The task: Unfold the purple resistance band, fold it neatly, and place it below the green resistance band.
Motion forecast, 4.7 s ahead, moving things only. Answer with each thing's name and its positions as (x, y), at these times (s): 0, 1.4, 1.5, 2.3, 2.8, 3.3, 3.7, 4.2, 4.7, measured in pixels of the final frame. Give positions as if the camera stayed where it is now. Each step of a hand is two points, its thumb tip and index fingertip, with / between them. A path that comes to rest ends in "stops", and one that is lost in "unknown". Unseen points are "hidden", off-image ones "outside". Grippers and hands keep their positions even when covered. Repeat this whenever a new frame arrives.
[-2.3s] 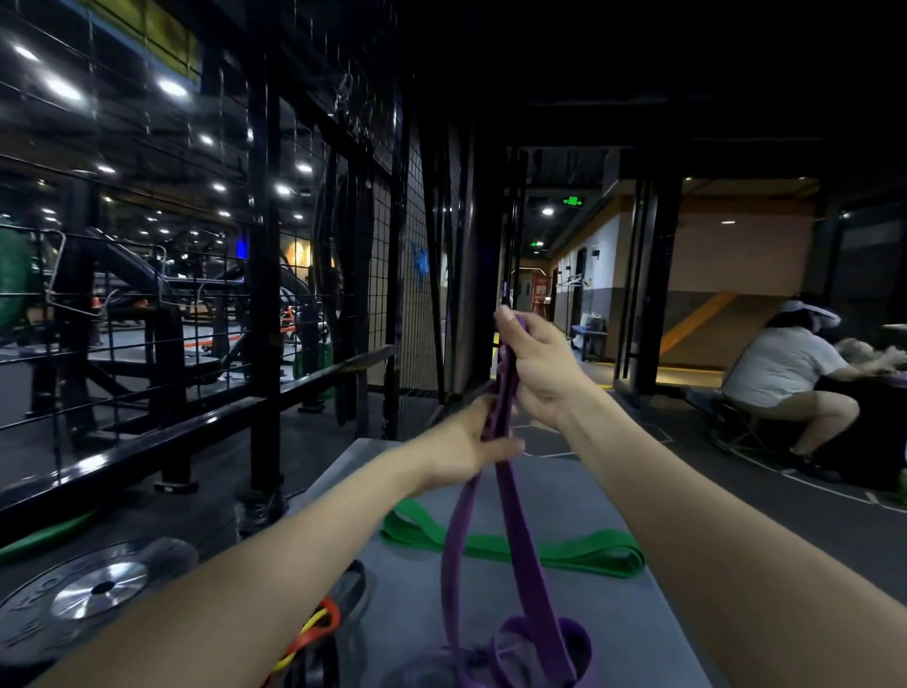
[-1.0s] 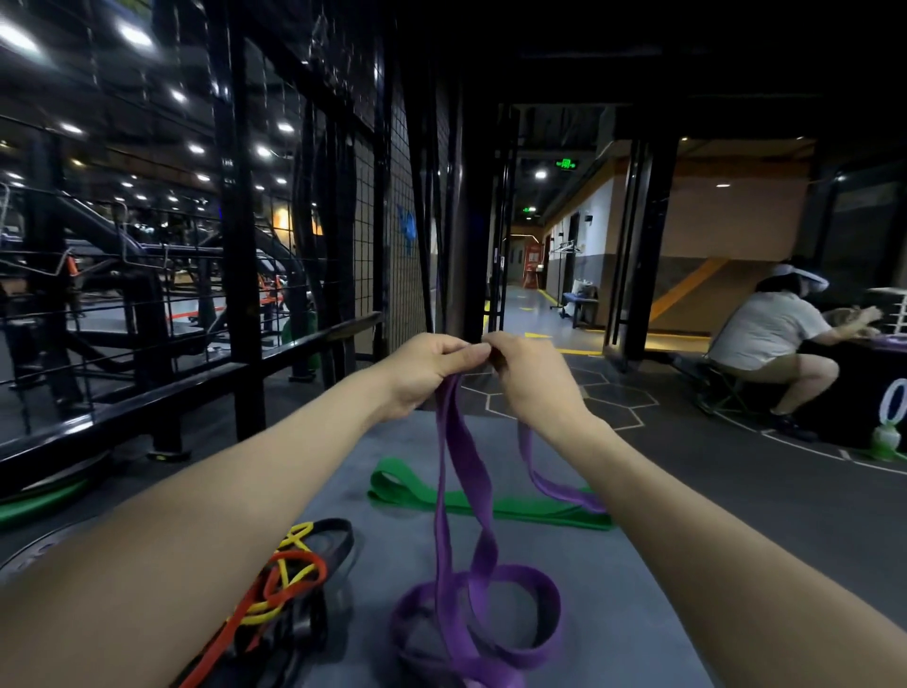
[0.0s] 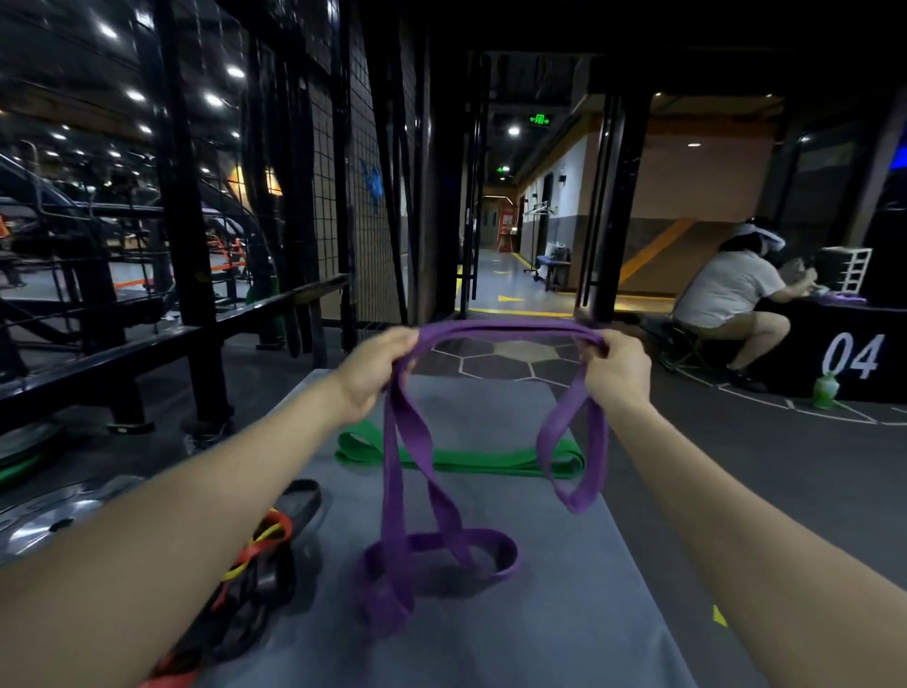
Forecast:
purple resistance band: (418, 440) (414, 454) (403, 440) (438, 380) (479, 390) (474, 443) (497, 470) (497, 484) (497, 481)
left hand: (417, 337)/(433, 345) (452, 382)/(447, 389) (427, 321)/(432, 333) (439, 377)/(441, 364) (392, 433)/(380, 443) (350, 442)/(318, 466) (296, 471)/(288, 476) (299, 470)/(312, 446) (339, 419)/(340, 396)
right hand: (590, 344)/(577, 345) (563, 315)/(544, 291) (564, 323)/(545, 299) (507, 286)/(481, 284) (544, 297)/(524, 283) (556, 354)/(543, 337) (574, 386)/(564, 367) (590, 410)/(572, 400) (593, 405)/(578, 395)

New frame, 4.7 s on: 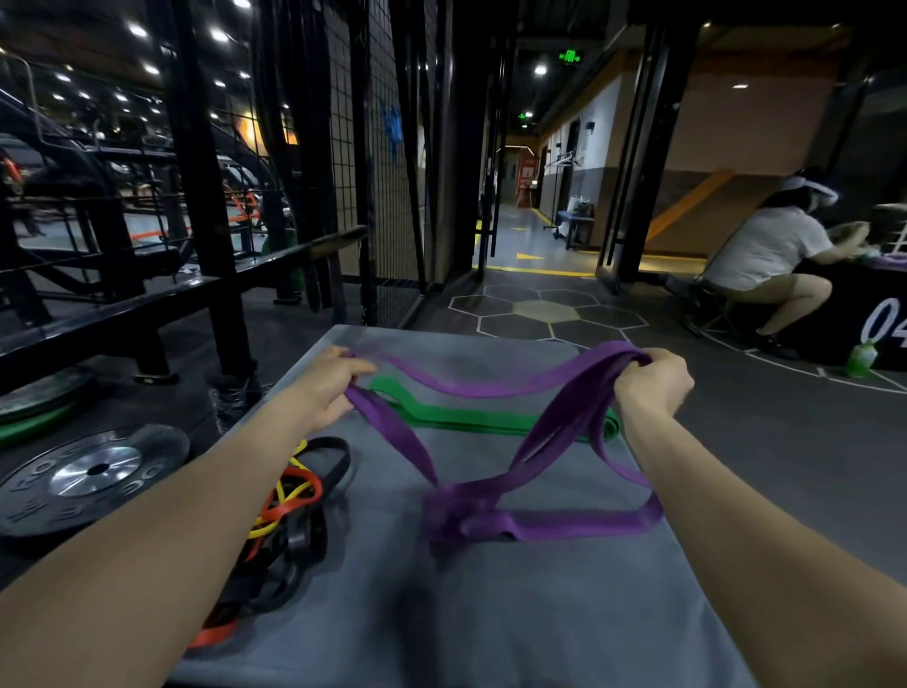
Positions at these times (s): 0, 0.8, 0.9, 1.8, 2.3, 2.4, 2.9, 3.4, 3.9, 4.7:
purple resistance band: (539, 447) (534, 399) (531, 443) (499, 348) (487, 334) (467, 333) (460, 340) (472, 345) (468, 338) (501, 334)
left hand: (370, 377)/(371, 353) (273, 384)/(267, 382) (296, 391)/(299, 395) (532, 252)/(523, 224) (506, 184)/(508, 194) (502, 179)/(508, 189) (482, 184)/(485, 193) (491, 177)/(501, 183) (504, 247)/(510, 194) (494, 372)/(499, 352)
right hand: (647, 370)/(629, 358) (666, 384)/(655, 365) (657, 378)/(641, 364) (565, 188)/(536, 173) (552, 125)/(522, 121) (546, 118)/(522, 121) (524, 120)/(503, 123) (515, 144)/(507, 151) (529, 141)/(502, 137) (647, 217)/(631, 201)

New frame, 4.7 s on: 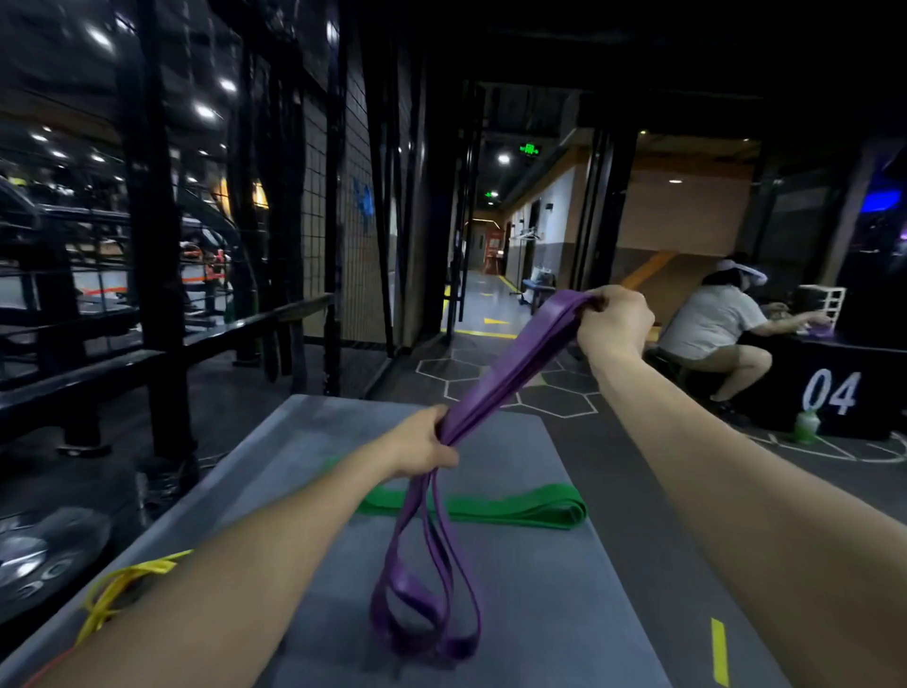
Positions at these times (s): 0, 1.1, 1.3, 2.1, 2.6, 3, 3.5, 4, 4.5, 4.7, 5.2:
purple resistance band: (461, 423) (451, 532) (453, 535) (446, 537) (428, 540) (413, 536) (427, 535) stops
left hand: (453, 464)/(458, 441) (450, 545)/(450, 521) (461, 557)/(457, 529) (458, 560)/(455, 532) (393, 552)/(398, 519) (394, 555)/(396, 522) (304, 507)/(313, 496) (297, 498)/(303, 495) (287, 514)/(297, 506) (285, 525)/(307, 506) (330, 468)/(340, 455)
right hand: (600, 311)/(584, 295) (589, 545)/(584, 531) (591, 549)/(584, 532) (464, 544)/(461, 518) (463, 559)/(466, 531) (419, 543)/(417, 518) (419, 547)/(419, 526) (421, 548)/(422, 532) stops

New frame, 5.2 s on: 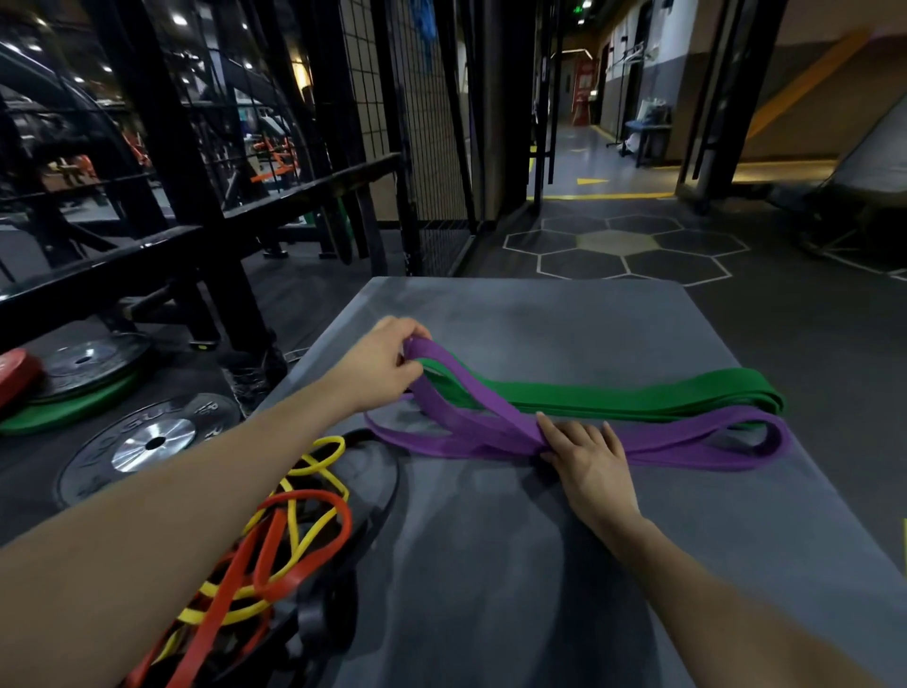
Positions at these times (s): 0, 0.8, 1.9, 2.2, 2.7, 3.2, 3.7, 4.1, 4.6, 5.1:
purple resistance band: (546, 434) (568, 433) (549, 442) (560, 430) (578, 435) (575, 439) (579, 438) (577, 430) stops
left hand: (417, 359)/(429, 341) (409, 431)/(404, 399) (384, 433)/(370, 421) (402, 402)/(399, 384) (425, 403)/(437, 361) (521, 444)/(536, 417) (513, 435)/(533, 415) (496, 436)/(524, 417) (497, 445)/(521, 416) (502, 434)/(522, 415)
right hand: (545, 458)/(543, 425) (539, 437)/(534, 403) (525, 453)/(523, 411) (550, 450)/(553, 408) (543, 442)/(541, 404) (651, 486)/(648, 438) (809, 461)/(795, 421) (811, 463)/(796, 437) (633, 473)/(634, 433) (647, 475)/(637, 451)

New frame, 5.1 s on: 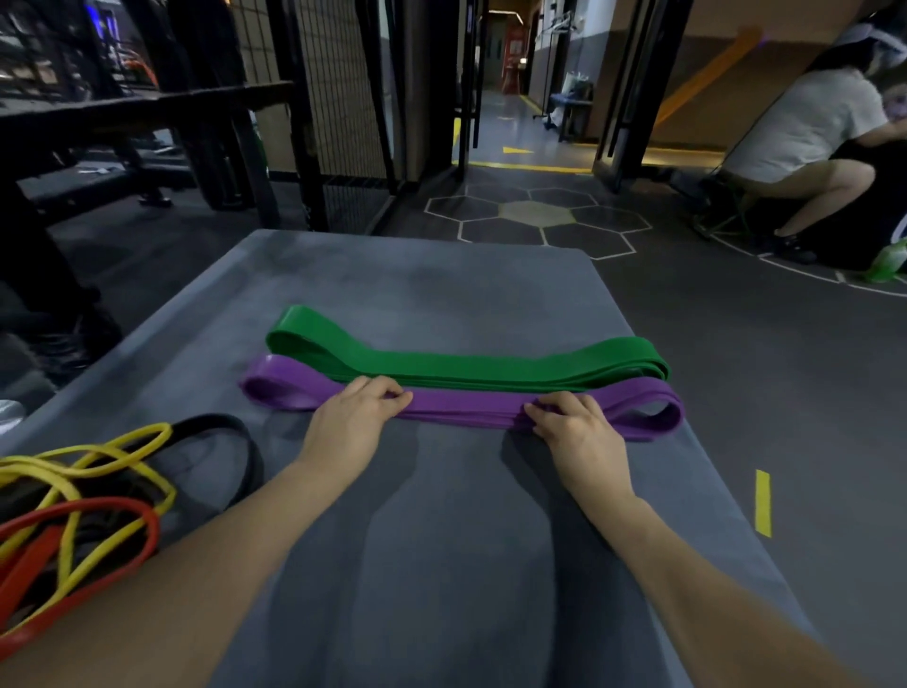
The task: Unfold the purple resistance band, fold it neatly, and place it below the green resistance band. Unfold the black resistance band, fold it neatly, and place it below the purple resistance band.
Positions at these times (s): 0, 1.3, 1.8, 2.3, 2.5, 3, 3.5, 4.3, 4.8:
black resistance band: (156, 489) (134, 607) (113, 575) (126, 577) (135, 587) (129, 543) (204, 540) (221, 553) (219, 528)
tangled red and yellow resistance bands: (71, 518) outside outside outside outside outside (1, 591) (13, 591) outside
left hand: (386, 411)/(411, 389) outside outside outside outside outside outside outside outside
right hand: (538, 449)/(531, 425) outside (66, 611)/(59, 493) (75, 656)/(126, 491) outside (74, 594)/(52, 602) (213, 591)/(163, 567) (158, 670)/(202, 627) (176, 617)/(205, 571)

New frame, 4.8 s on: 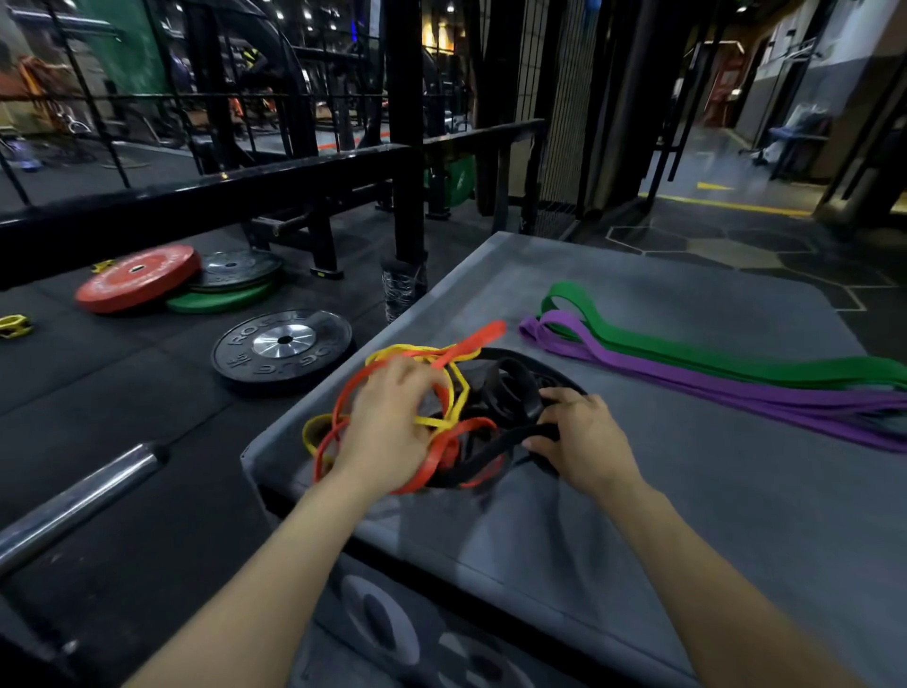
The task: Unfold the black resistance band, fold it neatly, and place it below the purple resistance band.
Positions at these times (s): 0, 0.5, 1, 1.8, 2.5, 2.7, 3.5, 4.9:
black resistance band: (510, 411) (517, 408) (518, 405) (511, 401) (509, 407) (532, 389) (653, 442) (623, 476)
tangled red and yellow resistance bands: (418, 404) (413, 405) (410, 399) (398, 382) (406, 403) (416, 400) (452, 420) (448, 420)
left hand: (425, 428)/(450, 389) (441, 425)/(433, 427) (381, 378)/(367, 371) (372, 344)/(377, 365) (395, 377)/(393, 404) (377, 365)/(387, 394) (426, 420)/(412, 410) (579, 397)/(573, 379)
right hand: (525, 433)/(532, 419) (526, 437)/(543, 423) (561, 421)/(575, 408) (530, 423)/(529, 405) (511, 435)/(521, 403) (544, 389)/(553, 377) (684, 430)/(705, 425) (592, 381)/(573, 361)

